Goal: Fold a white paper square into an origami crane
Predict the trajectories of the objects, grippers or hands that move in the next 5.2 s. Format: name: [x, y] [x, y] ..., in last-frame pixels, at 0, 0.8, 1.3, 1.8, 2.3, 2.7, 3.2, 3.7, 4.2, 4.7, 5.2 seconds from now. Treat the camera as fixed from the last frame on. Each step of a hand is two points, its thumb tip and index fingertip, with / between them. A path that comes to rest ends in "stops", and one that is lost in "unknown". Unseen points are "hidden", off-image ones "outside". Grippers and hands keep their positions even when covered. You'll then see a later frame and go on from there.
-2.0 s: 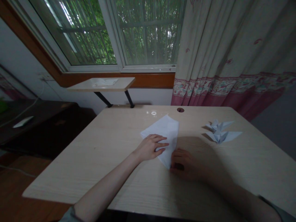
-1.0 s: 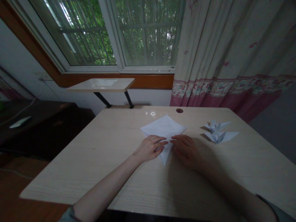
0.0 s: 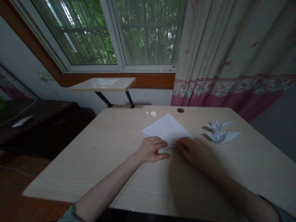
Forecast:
white origami paper square: [167, 132] [166, 132] [166, 132] [168, 134] [168, 133] [168, 133] [172, 135] [174, 136] stops
left hand: [169, 157]/[168, 147] [159, 136]/[157, 128] [163, 144]/[168, 140] [163, 143]/[165, 137] [165, 146]/[165, 138] [166, 146]/[166, 137] [163, 145]/[167, 136] [162, 142]/[166, 136] [162, 142]/[165, 135] [162, 142]/[166, 136] [163, 144]/[166, 137]
right hand: [180, 144]/[176, 146] [182, 140]/[179, 141] [179, 141]/[176, 142] [178, 144]/[173, 143] [180, 147]/[171, 142] [179, 148]/[171, 143] [176, 150]/[173, 146] [175, 149]/[170, 146] stops

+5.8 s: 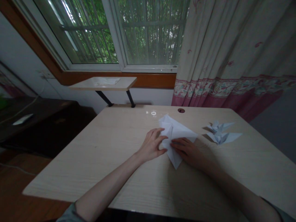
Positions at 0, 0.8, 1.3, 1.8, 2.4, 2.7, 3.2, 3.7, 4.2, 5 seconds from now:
white origami paper square: [175, 137] [175, 137] [175, 136] [175, 136] [172, 136] [172, 137] [170, 137] [170, 136] [168, 134] [167, 133]
left hand: [166, 150]/[168, 139] [172, 164]/[166, 152] [175, 172]/[166, 159] [175, 171]/[165, 158] [168, 149]/[168, 146] [168, 148]/[170, 143] [166, 151]/[170, 145] [169, 151]/[167, 135] [157, 142]/[164, 131] [164, 143]/[161, 131]
right hand: [178, 148]/[169, 145] [177, 148]/[169, 145] [177, 148]/[169, 145] [177, 148]/[169, 145] [180, 146]/[172, 144] [180, 145]/[173, 142] [183, 141]/[179, 136] [183, 142]/[179, 135] [183, 142]/[178, 138] [184, 140]/[183, 133]

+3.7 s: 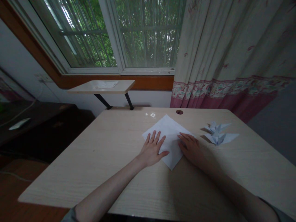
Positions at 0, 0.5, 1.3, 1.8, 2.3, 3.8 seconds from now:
white origami paper square: [169, 138] [166, 136] [166, 135] [166, 135] [167, 135] [162, 147]
left hand: [168, 153]/[165, 137] [156, 144]/[163, 133] [163, 145]/[160, 133] [167, 151]/[163, 135] [168, 151]/[165, 138] [156, 138]/[156, 131]
right hand: [182, 143]/[178, 137] [181, 143]/[177, 140] [182, 142]/[182, 135] [184, 141]/[182, 132] [184, 144]/[181, 131] [177, 154]/[169, 142]

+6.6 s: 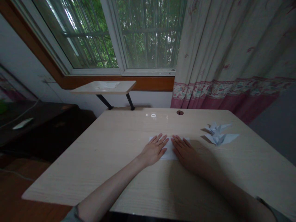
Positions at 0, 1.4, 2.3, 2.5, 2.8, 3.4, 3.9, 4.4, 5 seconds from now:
white origami paper square: [169, 149] [168, 148] [169, 146] [171, 148] [170, 148] [166, 141] [166, 142] [167, 142] [166, 147]
left hand: [166, 149]/[169, 140] [169, 158]/[170, 148] [161, 145]/[165, 142] [159, 143]/[163, 139] [155, 139]/[158, 138] [157, 142]/[158, 135] [160, 146]/[161, 136] [167, 160]/[163, 136] [165, 146]/[163, 136]
right hand: [176, 150]/[171, 140] [175, 151]/[172, 139] [180, 149]/[175, 142] [184, 145]/[182, 141] [186, 140]/[186, 137] [182, 139]/[182, 133] [180, 141]/[179, 134] [185, 143]/[181, 131] [189, 153]/[175, 137]

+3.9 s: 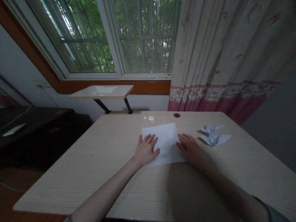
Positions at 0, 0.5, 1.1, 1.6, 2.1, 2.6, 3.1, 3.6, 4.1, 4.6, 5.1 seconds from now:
white origami paper square: [164, 145] [165, 144] [164, 150] [156, 153] [156, 154] [153, 153] [153, 150] [165, 138] [167, 142] [165, 144] [168, 142]
left hand: [158, 149]/[159, 139] [165, 163]/[161, 139] [163, 148]/[161, 139] [146, 133]/[149, 129] [148, 138]/[149, 127] [152, 141]/[151, 127] [147, 138]/[146, 127] [161, 147]/[161, 140] [162, 149]/[157, 138] [158, 143]/[156, 138] [152, 141]/[158, 138]
right hand: [178, 143]/[176, 136] [182, 145]/[178, 133] [185, 155]/[172, 139] [176, 163]/[162, 151] [170, 162]/[163, 147] [167, 164]/[160, 153] [166, 162]/[161, 153] [173, 152]/[168, 146] [174, 153]/[167, 147] [178, 147]/[172, 138] [182, 141]/[187, 128]

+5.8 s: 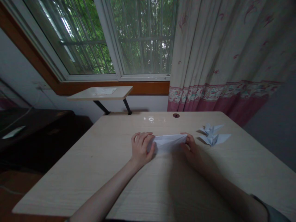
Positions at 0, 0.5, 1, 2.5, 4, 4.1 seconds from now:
white origami paper square: [168, 142] [168, 144] [166, 146] [168, 147] stops
left hand: [153, 144]/[155, 138] [156, 145]/[155, 144] [159, 150]/[157, 150] [166, 160]/[162, 138] [156, 148]/[159, 135] [156, 148]/[158, 135]
right hand: [183, 143]/[182, 136] [185, 143]/[182, 140] [185, 145]/[183, 140] [188, 146]/[184, 144] [186, 148]/[182, 145] [186, 148]/[182, 145]

